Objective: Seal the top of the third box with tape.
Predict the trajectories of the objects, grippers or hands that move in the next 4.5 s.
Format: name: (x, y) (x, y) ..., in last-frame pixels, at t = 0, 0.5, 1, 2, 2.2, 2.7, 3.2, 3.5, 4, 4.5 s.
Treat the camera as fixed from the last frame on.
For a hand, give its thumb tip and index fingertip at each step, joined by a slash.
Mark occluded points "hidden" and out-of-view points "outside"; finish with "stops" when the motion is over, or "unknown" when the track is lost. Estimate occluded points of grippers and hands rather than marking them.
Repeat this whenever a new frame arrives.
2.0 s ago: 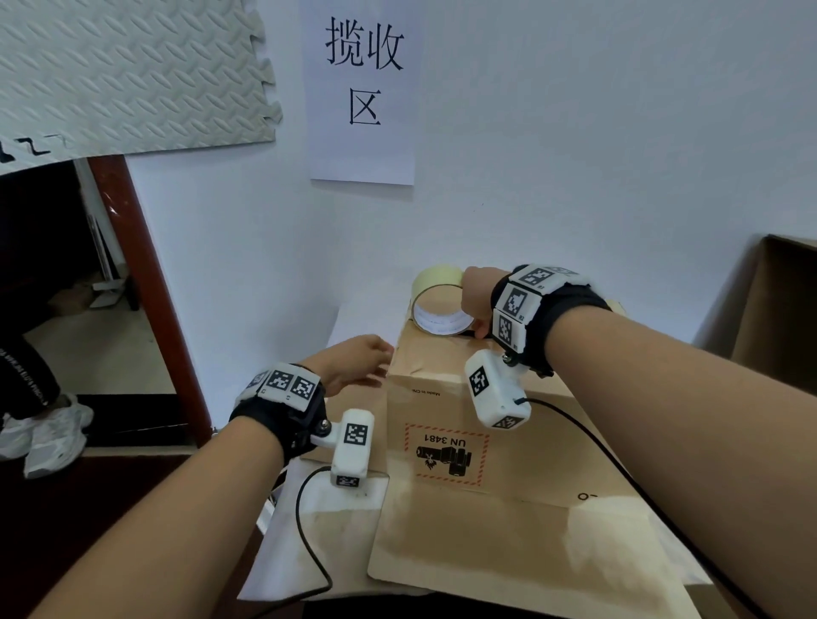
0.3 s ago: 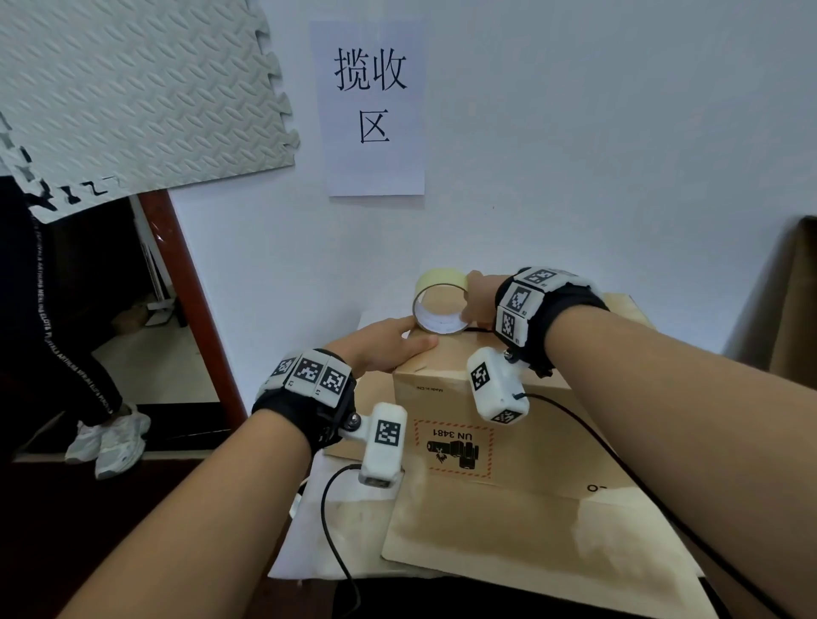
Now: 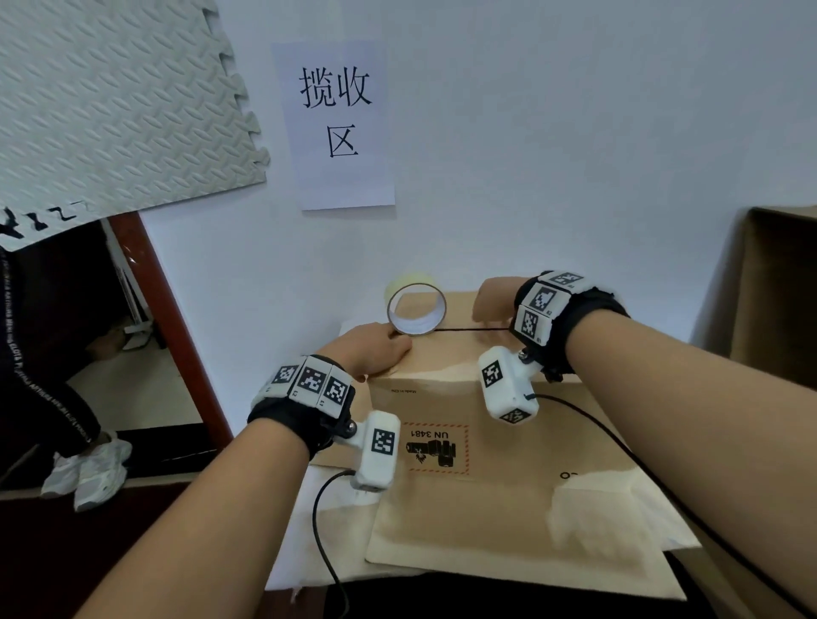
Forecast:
small cardboard box with labels: (485, 415) (497, 399) (471, 364) (472, 366) (473, 365) (476, 365) (472, 372) (484, 370) (477, 372) (475, 365)
left hand: (406, 338)/(401, 337) (420, 331)/(410, 323) (398, 299)/(385, 291) (403, 304)/(395, 298) (403, 300)/(402, 300) (394, 295)/(391, 285) (410, 325)/(380, 316) (429, 322)/(409, 306) (422, 329)/(419, 313) (422, 331)/(417, 315)
right hand: (479, 315)/(490, 325) (600, 334)/(599, 323) (582, 325)/(562, 315) (565, 302)/(557, 303) (565, 301)/(555, 305) (576, 314)/(563, 320) (574, 315)/(570, 316) (569, 325)/(583, 317) (548, 337)/(570, 340) (533, 330)/(538, 327)

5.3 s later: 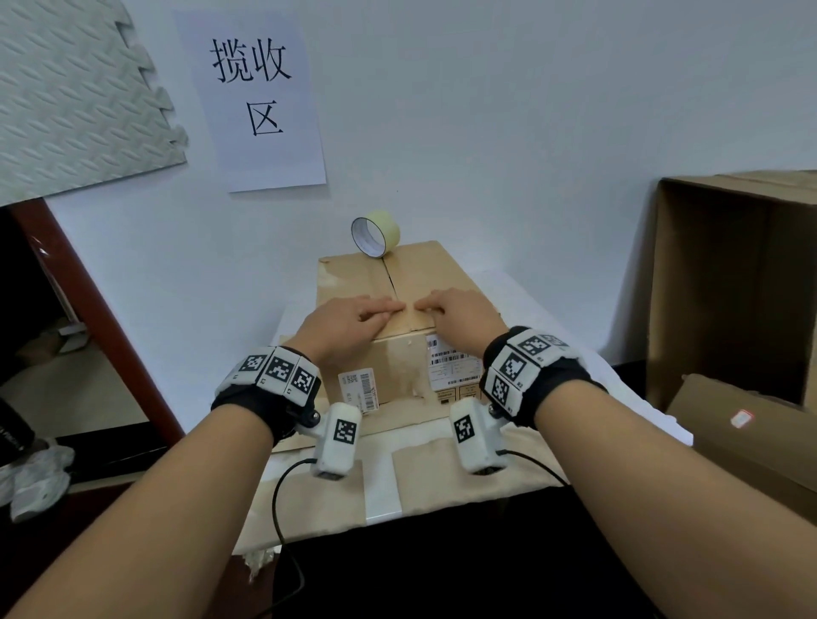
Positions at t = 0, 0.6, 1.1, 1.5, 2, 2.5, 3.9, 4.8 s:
roll of clear yellowish tape: (374, 235) (374, 235) (374, 235) (373, 232) (376, 235) (390, 247) (390, 268) (408, 277)
left hand: (388, 311)/(406, 302) (399, 320)/(410, 304) (402, 342)/(410, 307) (399, 341)/(410, 306) (401, 338)/(411, 305) (404, 337)/(412, 308) (404, 335)/(409, 316) (409, 340)/(414, 305)
right hand: (438, 310)/(413, 302) (435, 313)/(412, 306) (413, 235)/(400, 240) (389, 218)/(398, 218) (375, 225)/(390, 234) (392, 230)/(393, 238) (397, 244)/(389, 253) (411, 277)/(417, 294)

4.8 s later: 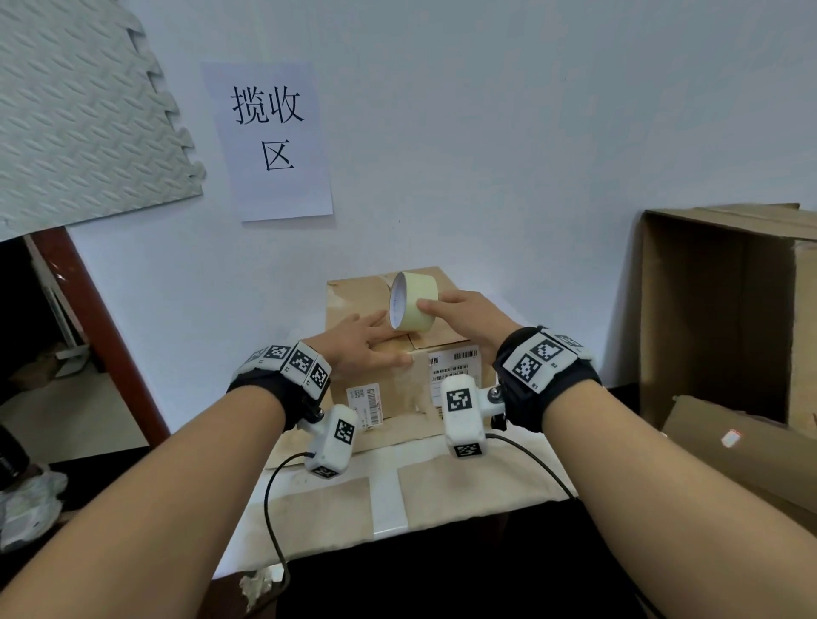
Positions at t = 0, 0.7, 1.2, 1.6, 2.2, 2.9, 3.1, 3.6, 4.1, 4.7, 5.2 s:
roll of clear yellowish tape: (414, 301) (410, 312) (409, 313) (411, 314) (411, 329) (418, 353) (419, 371) (425, 391) (423, 400) (426, 413) (426, 415)
left hand: (415, 360)/(418, 328) (416, 360)/(394, 308) (417, 359)/(384, 302) (421, 358)/(394, 323) (419, 364)/(392, 325) (408, 365)/(385, 317) (401, 360)/(378, 310) (403, 364)/(390, 320) (399, 363)/(410, 322) (400, 366)/(413, 323) (407, 371)/(416, 329)
right hand: (417, 302)/(421, 317) (403, 309)/(406, 328) (399, 308)/(414, 332) (403, 304)/(424, 337) (408, 302)/(433, 319) (407, 313)/(412, 329) (406, 333)/(412, 350) (416, 354)/(419, 366) (418, 366)/(418, 378) (420, 378)/(421, 393) (416, 376)/(418, 391)

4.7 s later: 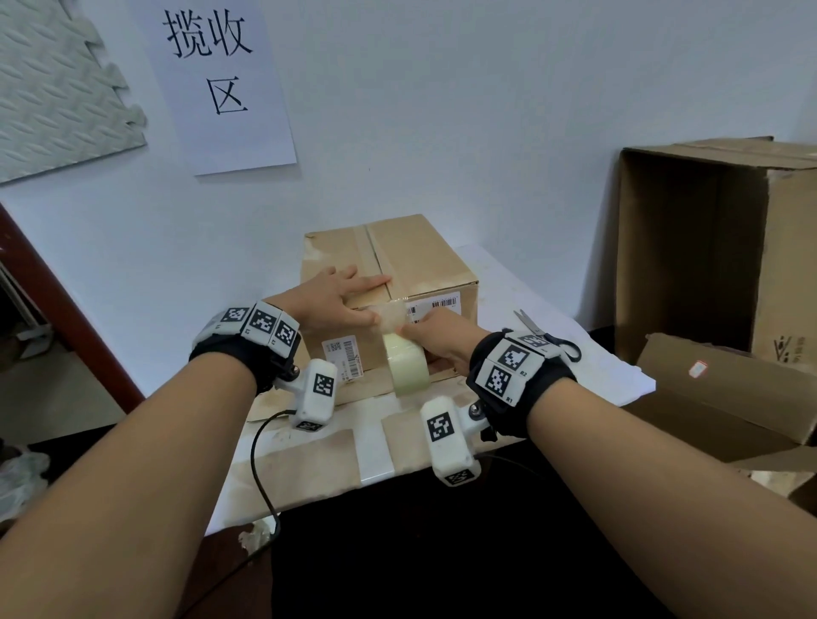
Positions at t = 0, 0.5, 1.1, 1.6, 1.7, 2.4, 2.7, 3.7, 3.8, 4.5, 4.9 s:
black-handled scissors: (546, 337) (546, 337) (541, 339) (527, 339) (524, 330) (434, 218) (392, 252) (387, 266) stops
left hand: (377, 316)/(388, 273) (384, 320)/(392, 278) (396, 296)/(407, 282) (394, 297)/(405, 281) (395, 297)/(406, 280) (401, 306)/(411, 275) (399, 305)/(392, 258) (399, 316)/(397, 331) (399, 317)/(398, 333) (404, 319)/(408, 324) (405, 326)/(407, 329)
right hand: (398, 327)/(400, 342) (394, 326)/(397, 340) (542, 322)/(549, 339) (532, 343)/(546, 349) (525, 338)/(545, 348) (424, 252)/(425, 233) (400, 280)/(398, 262) (400, 289)/(409, 272) stops

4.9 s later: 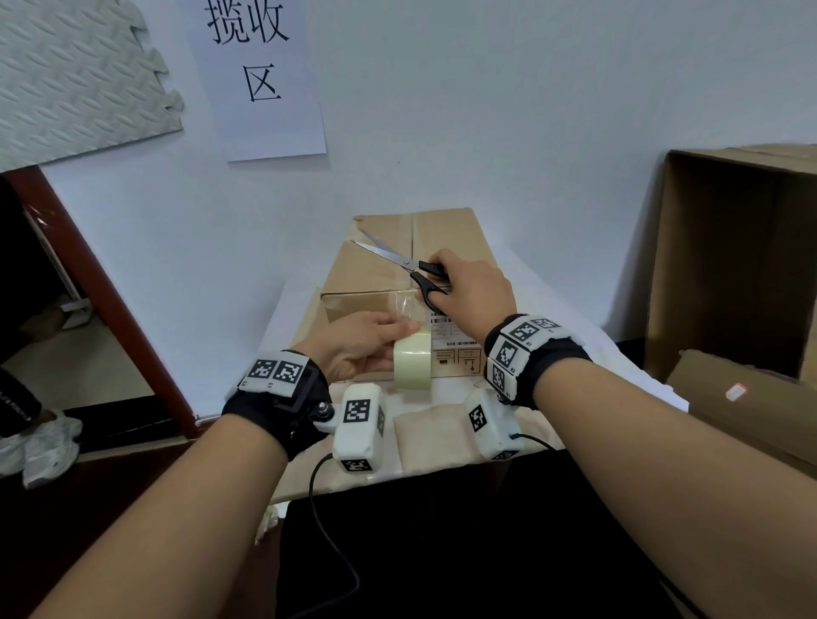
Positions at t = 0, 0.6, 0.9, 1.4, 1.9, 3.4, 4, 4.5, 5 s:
roll of clear yellowish tape: (412, 361) (411, 362) (409, 369) (417, 367) (420, 370) (414, 369) (411, 369) (404, 383) (419, 383)
black-handled scissors: (410, 265) (411, 265) (410, 264) (425, 245) (481, 260) (491, 340) (491, 339) (487, 351) (501, 309)
left hand: (422, 325)/(425, 328) (422, 326)/(421, 326) (421, 330)/(419, 329) (423, 334)/(424, 329) (424, 333)/(431, 330) (417, 328)/(427, 332) (419, 331)/(425, 332) (420, 347)/(421, 353) (428, 347)/(438, 347)
right hand: (420, 286)/(432, 271) (420, 287)/(432, 271) (420, 285)/(432, 270) (423, 271)/(432, 257) (451, 296)/(456, 287) (468, 362)/(481, 358) (464, 357)/(479, 353) (455, 369)/(473, 361) (462, 325)/(467, 326)

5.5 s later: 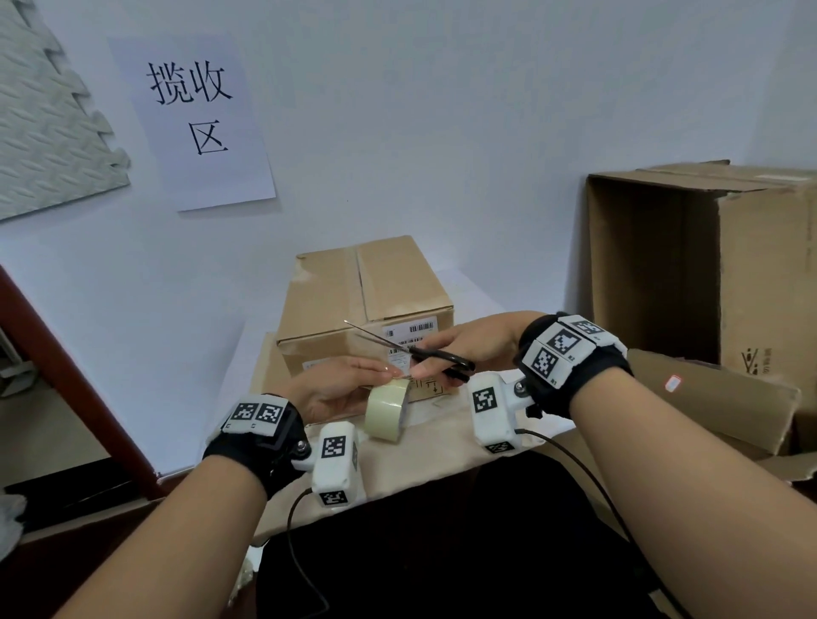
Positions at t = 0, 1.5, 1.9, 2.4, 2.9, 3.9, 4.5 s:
roll of clear yellowish tape: (387, 408) (441, 381) (486, 350) (547, 334) (553, 358) (540, 349) (540, 349)
black-handled scissors: (411, 351) (502, 350) (522, 349) (522, 349) (522, 349) (522, 349) hidden
left hand: (392, 381)/(400, 375) (443, 364)/(456, 363) (466, 358)/(481, 331) (503, 374)/(510, 329) (503, 381)/(521, 365) (464, 372)/(477, 377) (300, 310)/(324, 314)
right hand: (407, 382)/(411, 383) (502, 359)/(522, 364) (485, 326)/(477, 348) (523, 310)/(522, 317) (516, 350)/(520, 348) (502, 305)/(494, 312) (382, 308)/(369, 336)

